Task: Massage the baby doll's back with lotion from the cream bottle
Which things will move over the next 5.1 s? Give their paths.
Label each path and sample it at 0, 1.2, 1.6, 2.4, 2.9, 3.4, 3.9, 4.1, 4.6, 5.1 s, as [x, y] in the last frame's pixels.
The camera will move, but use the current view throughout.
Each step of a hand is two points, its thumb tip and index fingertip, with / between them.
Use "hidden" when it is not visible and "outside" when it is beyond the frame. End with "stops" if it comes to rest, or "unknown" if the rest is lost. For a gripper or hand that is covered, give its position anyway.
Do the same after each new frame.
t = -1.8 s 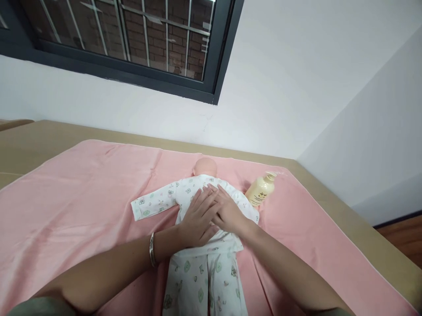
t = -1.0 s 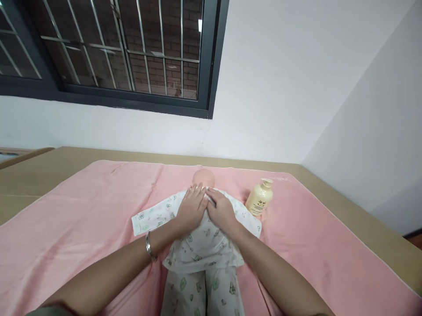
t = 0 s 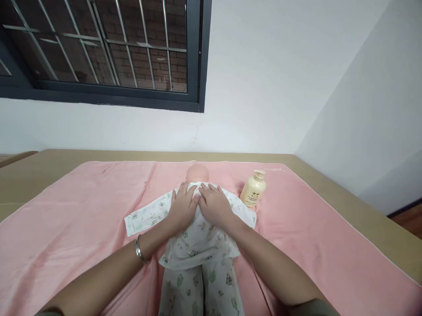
left hand: [195, 194]/[196, 186] [195, 202]/[196, 189] [194, 199]/[195, 187] [194, 194]/[194, 184] [198, 205]/[195, 191] [199, 209]/[198, 193] [198, 193]/[196, 184] [195, 195]/[195, 185] [190, 204]/[193, 193] [193, 209]/[199, 198]
right hand: [199, 196]/[197, 187] [202, 192]/[205, 182] [200, 194]/[199, 184] [199, 194]/[198, 184] [202, 189]/[204, 180] [202, 191]/[202, 181] [203, 192]/[201, 182] [202, 193]/[199, 183] [194, 204]/[191, 186] [196, 207]/[190, 189]

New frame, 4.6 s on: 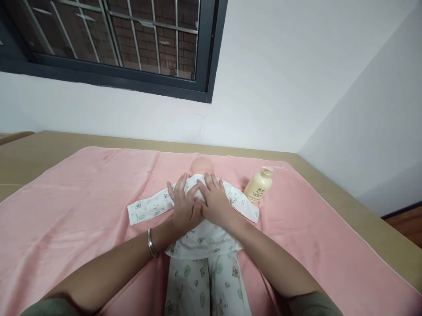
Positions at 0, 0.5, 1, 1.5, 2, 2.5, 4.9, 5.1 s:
left hand: [197, 197]/[199, 185] [200, 201]/[206, 191] [197, 190]/[199, 183] [217, 169]/[222, 170] [252, 165]/[259, 167] [252, 183]/[261, 192] [197, 166]/[200, 146] [193, 165]/[192, 154]
right hand: [199, 197]/[197, 178] [202, 199]/[196, 182] [203, 246]/[194, 221] [202, 246]/[193, 235] [266, 176]/[266, 163] [268, 167]/[263, 172] [187, 244]/[184, 192] [231, 180]/[222, 165]

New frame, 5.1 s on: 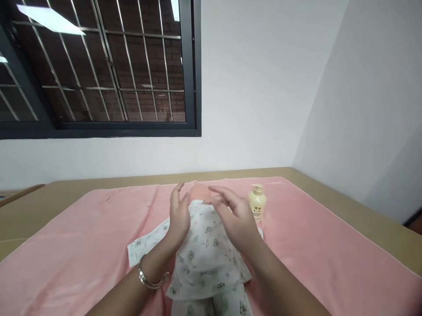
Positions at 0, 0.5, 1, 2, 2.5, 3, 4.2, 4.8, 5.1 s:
left hand: [186, 192]/[184, 183] [194, 221]/[185, 205] [198, 226]/[192, 209] [200, 225]/[194, 208] [201, 225]/[194, 208] [198, 216]/[197, 204] [200, 214]/[200, 204] [197, 215]/[197, 206] [197, 217]/[201, 211]
right hand: [214, 199]/[207, 188] [198, 237]/[187, 227] [195, 228]/[189, 214] [199, 217]/[201, 203] [199, 217]/[201, 204] [201, 221]/[201, 206] [209, 209]/[207, 202] [206, 209]/[207, 200] [204, 214]/[203, 204]

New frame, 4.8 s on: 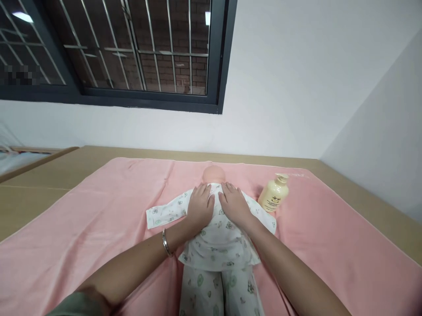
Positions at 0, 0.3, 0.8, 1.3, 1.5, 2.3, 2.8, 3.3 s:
left hand: [211, 194]/[212, 186] [211, 196]/[215, 191] [214, 204]/[212, 191] [210, 194]/[211, 185] stops
right hand: [221, 191]/[222, 182] [219, 195]/[218, 185] [219, 194]/[219, 184] [217, 194]/[220, 184] [217, 193]/[222, 182] [215, 198]/[215, 188] [215, 197]/[216, 188] [218, 192]/[221, 183]

